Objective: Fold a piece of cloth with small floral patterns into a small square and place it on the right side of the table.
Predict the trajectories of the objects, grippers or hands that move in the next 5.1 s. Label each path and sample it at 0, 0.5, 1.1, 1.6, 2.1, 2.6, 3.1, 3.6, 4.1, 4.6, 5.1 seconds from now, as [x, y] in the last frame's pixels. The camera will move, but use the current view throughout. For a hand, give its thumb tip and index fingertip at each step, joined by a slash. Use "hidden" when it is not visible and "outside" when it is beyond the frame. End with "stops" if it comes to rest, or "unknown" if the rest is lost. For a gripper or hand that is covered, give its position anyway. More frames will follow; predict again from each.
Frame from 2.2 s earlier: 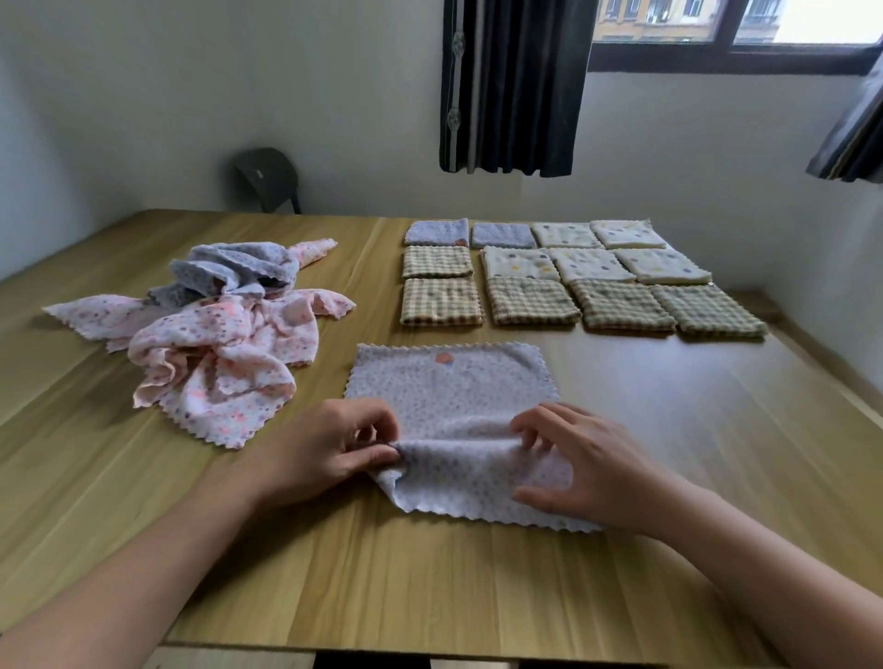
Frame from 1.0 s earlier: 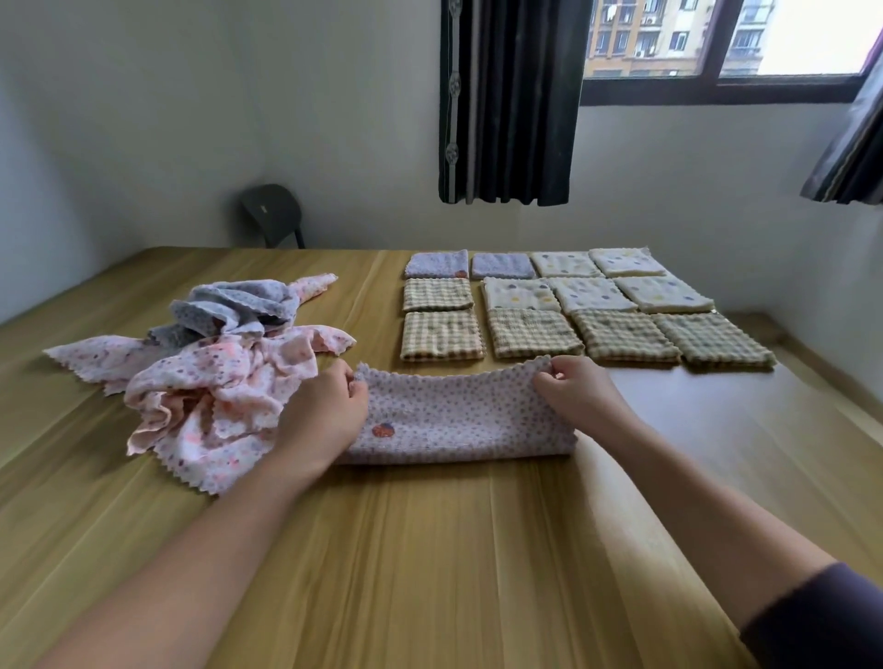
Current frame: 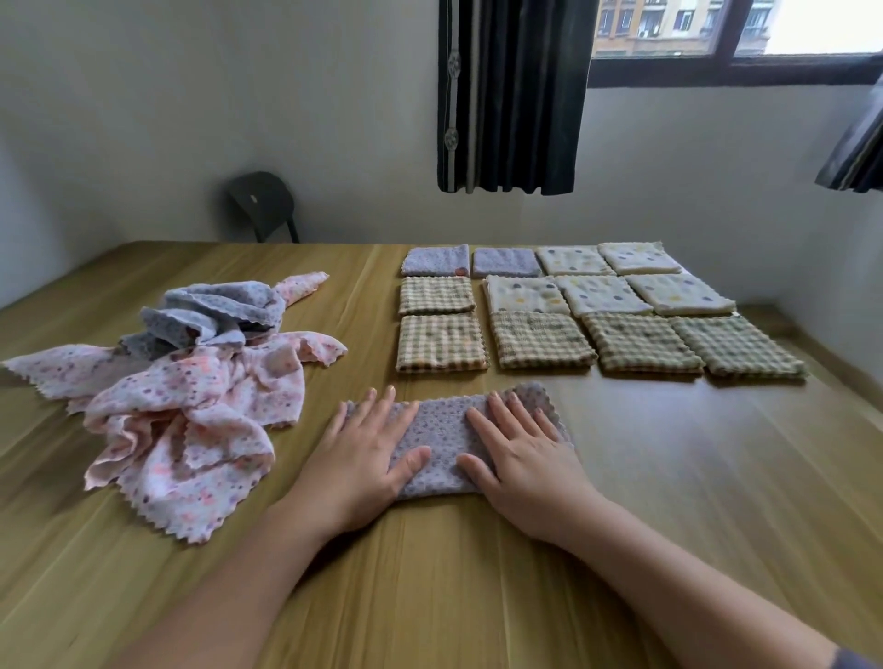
lavender floral cloth: [444, 439] [464, 493] [479, 458] [481, 445] [487, 439] [492, 433] [492, 438] [487, 436] [513, 428] [659, 411] [786, 414]
left hand: [426, 445]/[416, 387] [416, 445]/[402, 458] [438, 501]/[421, 506] [385, 492]/[429, 444] [449, 416]/[453, 436] [442, 405]/[432, 416] [443, 405]/[438, 378] [477, 442]/[469, 391] [436, 417]/[421, 381] [463, 435]/[451, 395] [464, 434]/[452, 394]
right hand: [459, 444]/[468, 395] [502, 459]/[492, 452] [517, 541]/[461, 457] [514, 467]/[485, 456] [531, 427]/[511, 446] [535, 418]/[540, 431] [535, 422]/[539, 394] [499, 441]/[495, 406] [531, 420]/[546, 401] [636, 432]/[644, 397] [760, 422]/[780, 400]

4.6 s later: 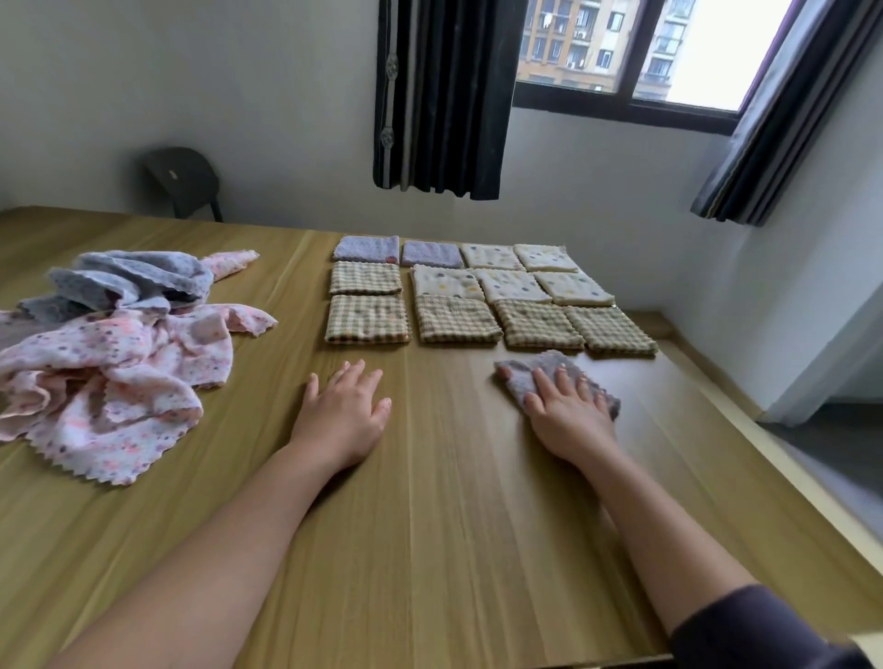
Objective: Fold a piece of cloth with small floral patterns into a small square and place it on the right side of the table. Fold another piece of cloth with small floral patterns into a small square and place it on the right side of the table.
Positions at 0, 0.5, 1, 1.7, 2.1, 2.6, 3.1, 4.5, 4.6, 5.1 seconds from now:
lavender floral cloth: [555, 383] [648, 386] stops
lavender floral cloth: [135, 280] [135, 280] [135, 280] [135, 280] [135, 280] [190, 259] [332, 352] [388, 451] [386, 451] [382, 439]
left hand: [385, 392]/[377, 361] [387, 392]/[378, 360] [386, 391]/[381, 361] [193, 355]/[196, 344] [194, 348]/[187, 351] [178, 353]/[178, 346] [313, 371]/[318, 377] [393, 386]/[370, 375] [350, 364]/[338, 364] [354, 464]/[337, 459]
right hand: [528, 390]/[537, 364] [619, 383]/[636, 367] [605, 372]/[625, 351] [260, 347]/[259, 319] [200, 301]/[198, 273] [285, 239]/[275, 239] [404, 349]/[391, 349] [387, 411]/[391, 365] [387, 412]/[391, 365] [419, 424]/[420, 424]

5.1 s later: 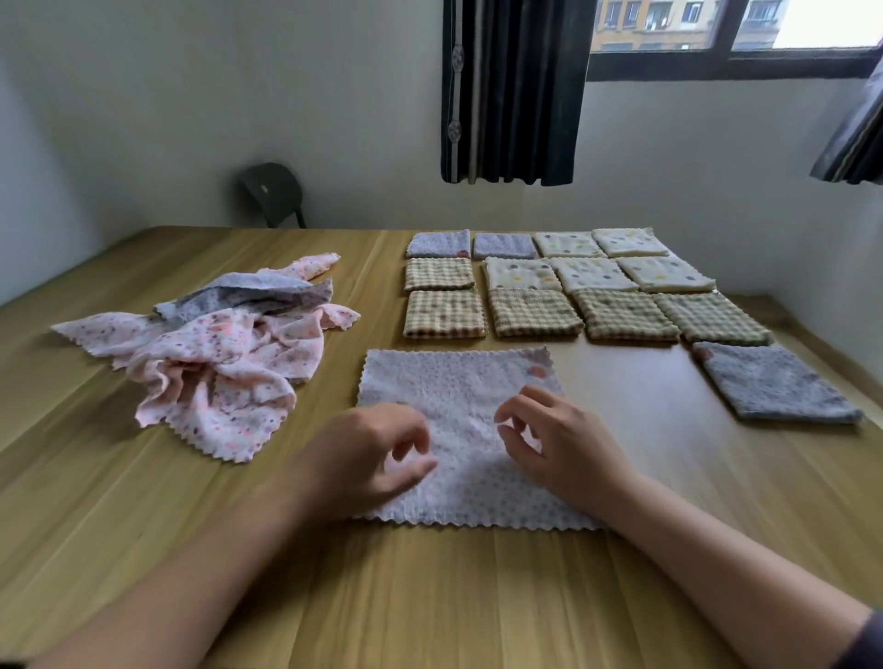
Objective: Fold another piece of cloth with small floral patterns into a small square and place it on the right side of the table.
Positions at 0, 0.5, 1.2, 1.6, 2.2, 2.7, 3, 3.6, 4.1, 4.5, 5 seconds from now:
lavender floral cloth: [462, 437] [465, 425] [466, 425] [464, 417] [459, 383] [457, 381] [457, 379] [449, 370] [464, 399] [472, 404] [475, 392]
left hand: [436, 461]/[419, 456] [372, 476]/[404, 460] [365, 447]/[374, 453] [372, 443]/[374, 447] [373, 330]/[377, 321] [378, 332]/[367, 303] [406, 341]/[405, 335] [444, 362]/[430, 330] [429, 353]/[410, 343] [442, 413]/[432, 416] [443, 446]/[451, 379]
right hand: [499, 423]/[499, 423] [570, 468]/[528, 450] [557, 505]/[560, 493] [568, 455]/[566, 464] [539, 330]/[532, 329] [541, 341]/[535, 327] [502, 349]/[507, 322] [457, 374]/[468, 347] [493, 385]/[486, 348] [499, 409]/[464, 387] [502, 411]/[458, 384]

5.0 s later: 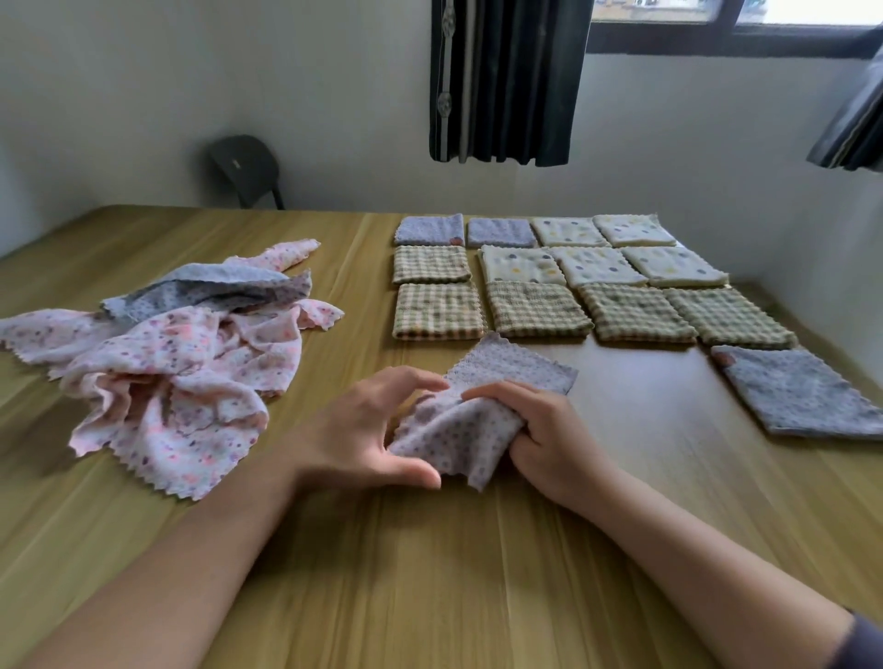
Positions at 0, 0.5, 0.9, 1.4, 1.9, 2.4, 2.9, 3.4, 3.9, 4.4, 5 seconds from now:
lavender floral cloth: [480, 410] [472, 406] [488, 387] [494, 390] [499, 393] [502, 397] [504, 400] [498, 390] [540, 408] [607, 393] [671, 378]
left hand: [445, 479]/[451, 392] [437, 437]/[446, 421] [460, 365]/[449, 383] [455, 354]/[433, 363] [448, 349]/[430, 358] [505, 396]/[485, 347] [519, 411]/[489, 343] [453, 364]/[446, 332] [426, 364]/[424, 335] [435, 371]/[425, 342] [438, 370]/[427, 342]
right hand: [510, 429]/[459, 398] [500, 415]/[471, 404] [527, 364]/[523, 398] [538, 362]/[543, 363] [536, 360]/[543, 347] [551, 356]/[536, 360] [535, 375]/[513, 358] [541, 373]/[542, 372] [479, 408]/[472, 370] [549, 397]/[548, 354] [616, 387]/[607, 345]

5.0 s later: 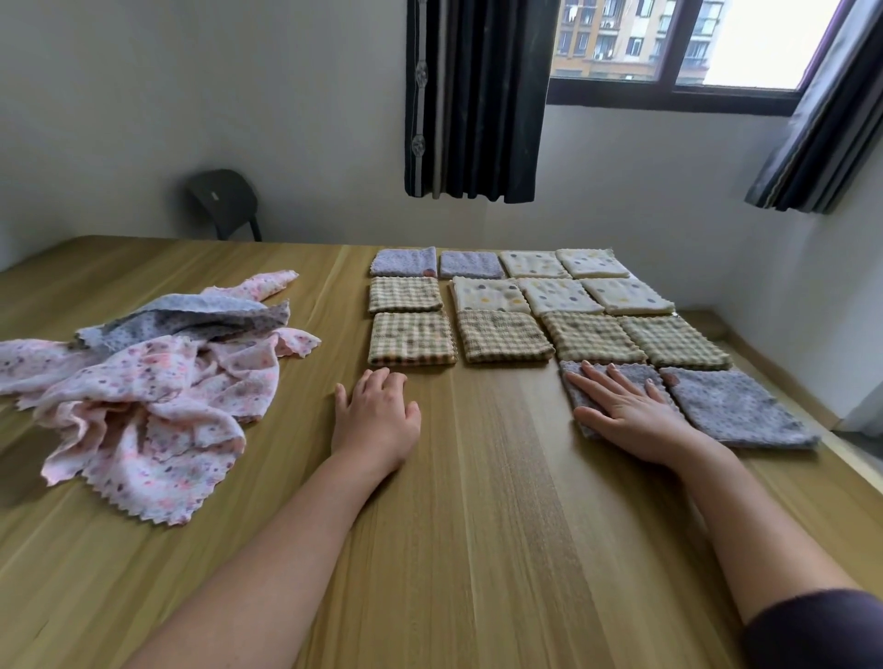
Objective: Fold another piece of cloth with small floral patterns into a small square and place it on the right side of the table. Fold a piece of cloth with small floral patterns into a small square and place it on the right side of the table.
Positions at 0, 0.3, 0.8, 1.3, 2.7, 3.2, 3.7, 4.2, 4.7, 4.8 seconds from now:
lavender floral cloth: [186, 319] [186, 319] [186, 319] [186, 319] [356, 317] [426, 383] [432, 480] [446, 482] [434, 485] [434, 483]
left hand: [411, 395]/[401, 368] [410, 396]/[401, 369] [399, 390]/[391, 361] [274, 378]/[265, 355] [253, 376]/[246, 363] [421, 436]/[410, 429] [354, 348]/[375, 354] [374, 403]/[373, 378] [414, 369]/[400, 347] [409, 365]/[396, 343]
right hand: [574, 407]/[566, 369] [575, 410]/[564, 370] [502, 419]/[484, 392] [445, 412]/[435, 408] [425, 242]/[418, 250] [496, 381]/[486, 384] [540, 346]/[517, 347] [522, 387]/[523, 357] [445, 451]/[444, 395] [443, 449]/[442, 394]

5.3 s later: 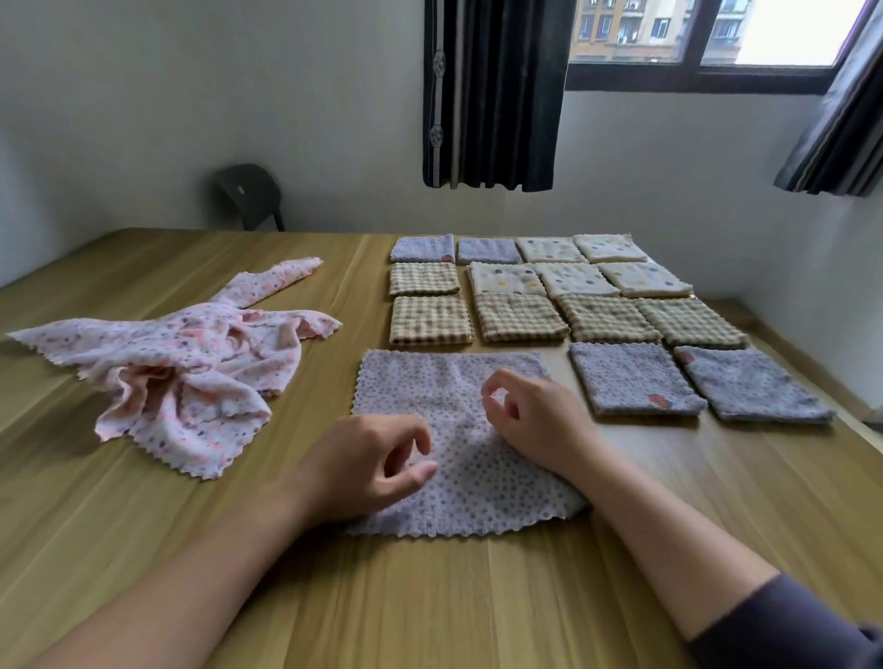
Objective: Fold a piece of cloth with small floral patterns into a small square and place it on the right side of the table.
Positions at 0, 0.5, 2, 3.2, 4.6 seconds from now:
lavender floral cloth: [462, 441] [459, 419] [468, 402] [463, 401] [457, 434]
left hand: [435, 465]/[421, 458] [394, 442]/[407, 430] [386, 348]/[380, 360] [456, 401]/[446, 364] [456, 419]/[441, 418]
right hand: [483, 394]/[484, 393] [491, 481]/[488, 423] [544, 362]/[553, 387] [473, 403]/[484, 367] [530, 414]/[471, 391]

